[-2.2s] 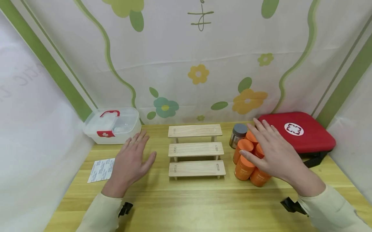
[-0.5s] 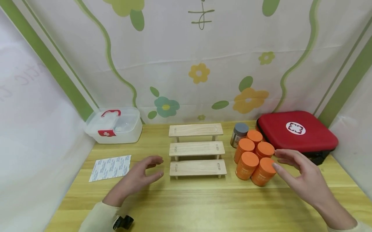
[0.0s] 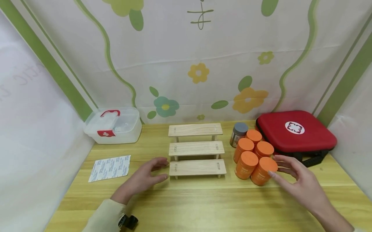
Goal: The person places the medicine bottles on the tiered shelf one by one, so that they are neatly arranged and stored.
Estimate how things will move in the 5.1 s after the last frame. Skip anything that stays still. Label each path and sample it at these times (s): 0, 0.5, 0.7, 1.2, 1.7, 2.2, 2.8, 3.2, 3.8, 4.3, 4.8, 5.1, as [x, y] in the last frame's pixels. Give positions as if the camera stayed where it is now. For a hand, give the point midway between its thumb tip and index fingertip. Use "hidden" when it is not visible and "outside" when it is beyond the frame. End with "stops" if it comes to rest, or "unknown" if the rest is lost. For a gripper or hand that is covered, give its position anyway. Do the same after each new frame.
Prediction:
orange medicine bottle: [264, 171] [264, 171] [264, 171] [263, 171] [264, 172] [269, 172] [275, 168] [275, 164] [265, 154] [252, 148] [244, 143] [239, 139]
right hand: [274, 167] [269, 168] [268, 169] [268, 169] [269, 170] [274, 171] [282, 169] [282, 164] [272, 154] [261, 144] [252, 141] [246, 137]

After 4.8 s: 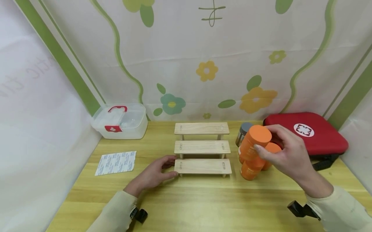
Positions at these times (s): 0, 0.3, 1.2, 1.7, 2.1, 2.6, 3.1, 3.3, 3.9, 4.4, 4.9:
orange medicine bottle: [255, 144] [249, 139] [232, 131] [219, 126] [209, 123] [199, 120] [189, 118] [186, 116] [182, 116] stops
right hand: [260, 142] [254, 138] [235, 129] [221, 123] [211, 120] [200, 117] [189, 114] [186, 112] [181, 111] [186, 111] [197, 118]

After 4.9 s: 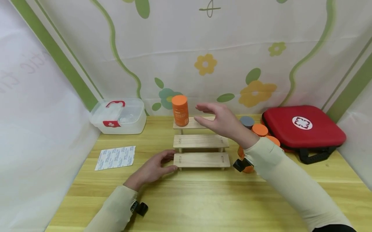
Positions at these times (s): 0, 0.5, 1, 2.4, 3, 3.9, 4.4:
orange medicine bottle: [248, 167] [248, 167] [248, 167] [248, 167] [256, 160] stops
right hand: [195, 113] [217, 120] [241, 133] [264, 158] [257, 159] stops

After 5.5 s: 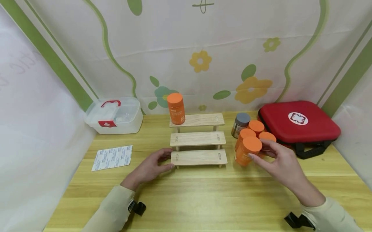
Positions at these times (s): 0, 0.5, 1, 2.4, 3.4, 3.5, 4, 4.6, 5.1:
orange medicine bottle: [248, 151] [247, 144] [244, 135] [227, 111] [216, 108] stops
right hand: [255, 151] [254, 144] [250, 134] [232, 108] [219, 103] [218, 103] [219, 104] [228, 108] [239, 116]

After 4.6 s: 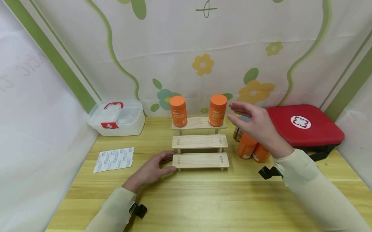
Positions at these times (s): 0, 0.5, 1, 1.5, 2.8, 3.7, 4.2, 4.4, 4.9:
orange medicine bottle: [262, 152] [262, 152] [262, 152] [262, 152] [266, 149] [266, 149] [269, 149] stops
right hand: [230, 111] [242, 118] [257, 127] [265, 132] [270, 146] [270, 147] [274, 147] stops

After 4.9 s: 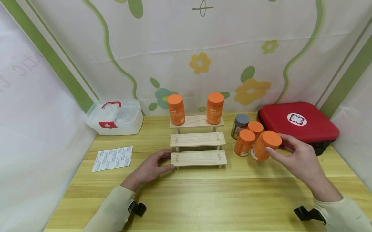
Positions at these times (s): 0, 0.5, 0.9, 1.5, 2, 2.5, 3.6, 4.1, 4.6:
orange medicine bottle: [266, 146] [264, 145] [257, 142] [243, 139] [230, 135] [217, 132] [192, 130] [184, 130] [180, 130]
right hand: [272, 144] [270, 143] [263, 141] [249, 136] [236, 134] [222, 132] [194, 128] [185, 128] [179, 127]

